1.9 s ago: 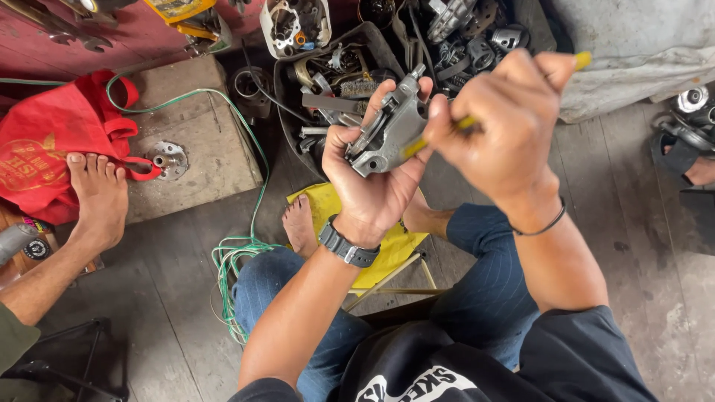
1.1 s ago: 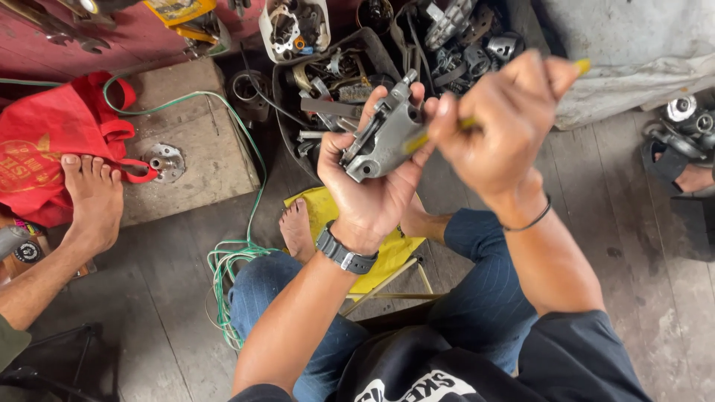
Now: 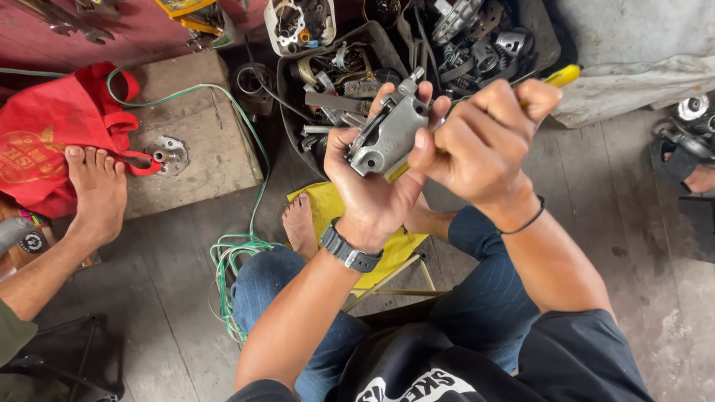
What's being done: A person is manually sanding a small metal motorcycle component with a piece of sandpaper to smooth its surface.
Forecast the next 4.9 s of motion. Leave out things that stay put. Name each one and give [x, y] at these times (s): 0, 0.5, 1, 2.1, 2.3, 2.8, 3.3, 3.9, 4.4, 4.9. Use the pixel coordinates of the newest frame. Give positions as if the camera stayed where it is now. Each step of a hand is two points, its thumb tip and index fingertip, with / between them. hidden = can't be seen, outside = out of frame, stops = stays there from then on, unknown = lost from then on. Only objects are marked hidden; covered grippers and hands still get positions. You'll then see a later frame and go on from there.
gray metal motorcycle component: [390, 128] [390, 129] [387, 129] [380, 126] [372, 120] [365, 121] [369, 120] stops
yellow-handled wire brush: [483, 123] [518, 98] [487, 122] [472, 125] [476, 112] [475, 101] [451, 126] [468, 116] [478, 102] [466, 115]
left hand: [364, 128]/[387, 91] [358, 129]/[388, 93] [360, 128]/[387, 90] [351, 125]/[376, 90] [340, 120]/[366, 89] [333, 124]/[356, 86] [335, 121]/[361, 86] [343, 129]/[368, 92] [339, 125]/[364, 92] [345, 123]/[369, 93]
right hand: [424, 131]/[452, 152] [468, 92]/[495, 121] [432, 127]/[459, 150] [419, 124]/[448, 150] [409, 112]/[438, 122] [408, 117]/[434, 105] [378, 155]/[406, 138] [397, 144]/[421, 127] [407, 134]/[434, 121] [388, 152]/[418, 135]

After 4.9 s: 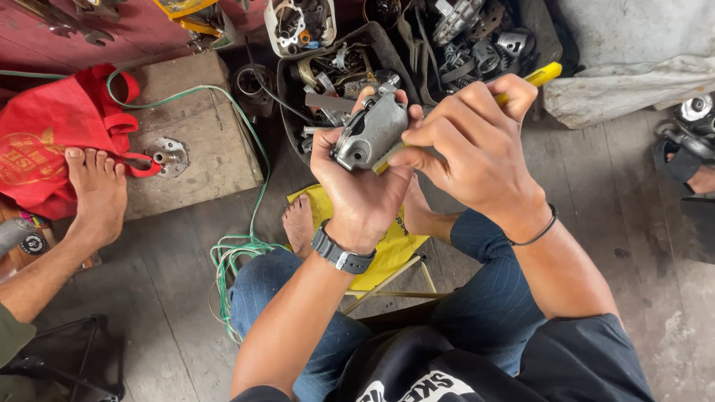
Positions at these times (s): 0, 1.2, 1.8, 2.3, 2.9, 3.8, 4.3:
gray metal motorcycle component: [372, 127] [377, 129] [377, 130] [378, 131] [380, 130] [383, 131] [414, 228]
yellow-handled wire brush: [467, 119] [485, 105] [493, 98] [484, 106] [482, 104] [506, 94] [512, 257]
left hand: [344, 126]/[369, 96] [350, 122]/[378, 97] [350, 125]/[375, 96] [352, 124]/[379, 95] [354, 124]/[380, 95] [358, 125]/[385, 98] [378, 216]/[411, 197]
right hand: [388, 156]/[418, 139] [404, 156]/[434, 117] [410, 149]/[452, 121] [395, 160]/[435, 131] [391, 158]/[435, 128] [416, 145]/[455, 122] [492, 251]/[487, 240]

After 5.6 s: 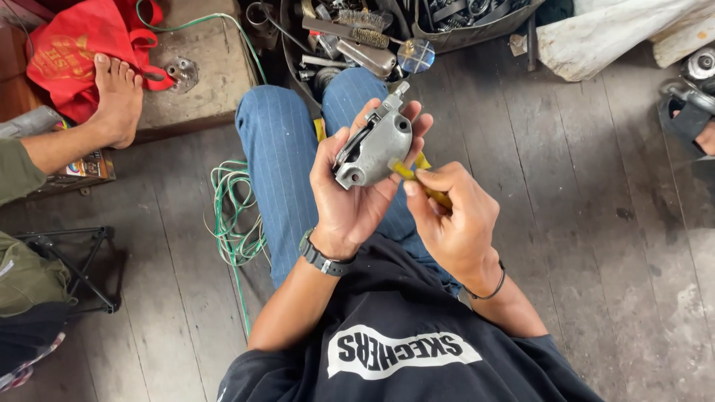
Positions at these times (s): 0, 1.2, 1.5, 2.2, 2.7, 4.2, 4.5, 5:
gray metal motorcycle component: [374, 142] [398, 164] [403, 170] [424, 191] [405, 163] [385, 159] stops
yellow-handled wire brush: [438, 195] [444, 221] [458, 217] [472, 250] [457, 222] [433, 212] [429, 213] [427, 216]
left hand: [347, 131]/[379, 108] [368, 159]/[406, 131] [370, 162]/[411, 137] [388, 186]/[432, 149] [365, 155]/[412, 119] [354, 154]/[396, 114] [349, 154]/[398, 118] [355, 160]/[395, 115]
right hand: [413, 183]/[421, 182] [417, 212]/[426, 208] [434, 208]/[444, 206] [444, 245]/[457, 238] [430, 216]/[442, 213] [413, 205]/[422, 202] [410, 205]/[419, 202] [406, 210]/[416, 209]

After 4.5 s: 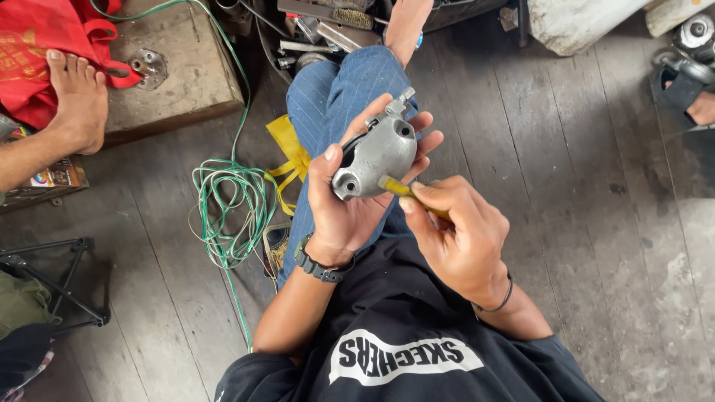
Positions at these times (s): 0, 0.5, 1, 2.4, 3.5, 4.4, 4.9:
yellow-handled wire brush: [431, 205] [429, 210] [429, 206] [454, 194] [448, 193] [440, 201] [430, 207]
left hand: [338, 147]/[390, 101] [346, 154]/[386, 98] [338, 153]/[379, 95] [354, 159]/[390, 110] [354, 164]/[382, 107] [352, 160]/[382, 103] [343, 160]/[374, 104]
right hand: [410, 199]/[419, 195] [405, 205]/[416, 202] [403, 202]/[413, 197] [431, 187]/[436, 183] [429, 180]/[435, 183] [416, 197]/[426, 194] [405, 202]/[413, 200]

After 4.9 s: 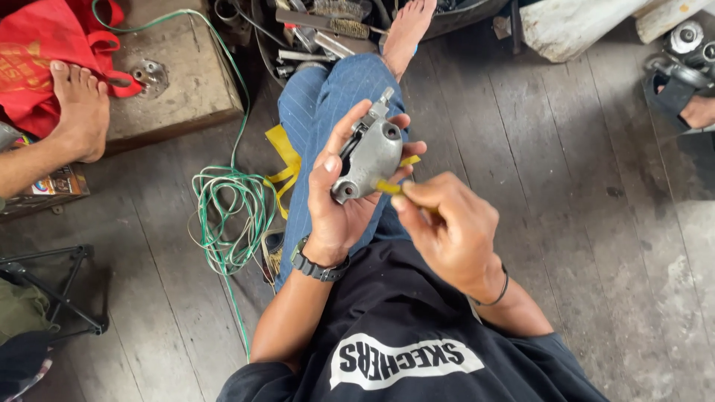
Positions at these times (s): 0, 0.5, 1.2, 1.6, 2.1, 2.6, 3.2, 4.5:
yellow-handled wire brush: [425, 204] [414, 206] [431, 187] [409, 201] [437, 188] [448, 183] [430, 200] [431, 201]
left hand: [339, 158]/[370, 104] [332, 153]/[369, 102] [332, 153]/[370, 101] [324, 150]/[363, 103] [340, 159]/[373, 108] [354, 171]/[380, 112] [348, 164]/[375, 108] [341, 162]/[371, 108]
right hand: [400, 200]/[408, 198] [393, 202]/[402, 198] [409, 178]/[415, 177] [386, 200]/[394, 196] [411, 183]/[418, 181] [426, 178]/[433, 177] [410, 195]/[419, 197] [406, 196]/[413, 192]

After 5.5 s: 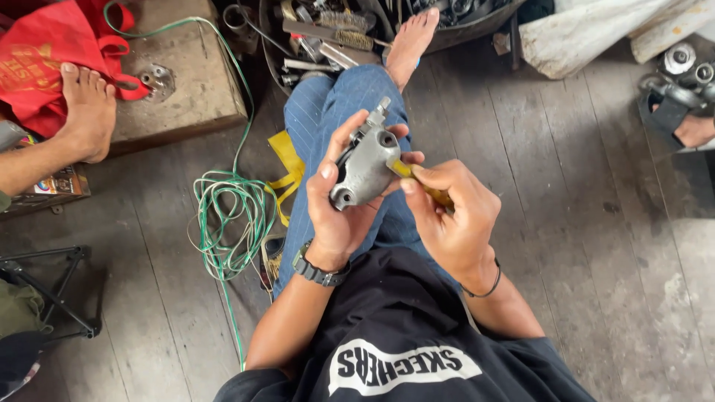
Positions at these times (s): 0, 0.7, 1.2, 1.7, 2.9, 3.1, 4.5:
gray metal motorcycle component: [365, 162] [362, 160] [361, 160] [362, 162] [397, 171] [411, 162] [402, 143]
yellow-handled wire brush: [433, 191] [415, 207] [420, 204] [425, 197] [439, 175] [451, 174] [421, 170]
left hand: [333, 166]/[367, 117] [326, 165]/[363, 115] [327, 164]/[364, 116] [329, 165]/[365, 115] [347, 218]/[361, 126] [329, 229]/[350, 124] [270, 280]/[252, 262]
right hand: [411, 181]/[417, 178] [389, 204]/[400, 202] [395, 198]/[404, 199] [403, 189]/[409, 191] [384, 212]/[423, 135] [392, 190]/[440, 123] [386, 162]/[430, 121]

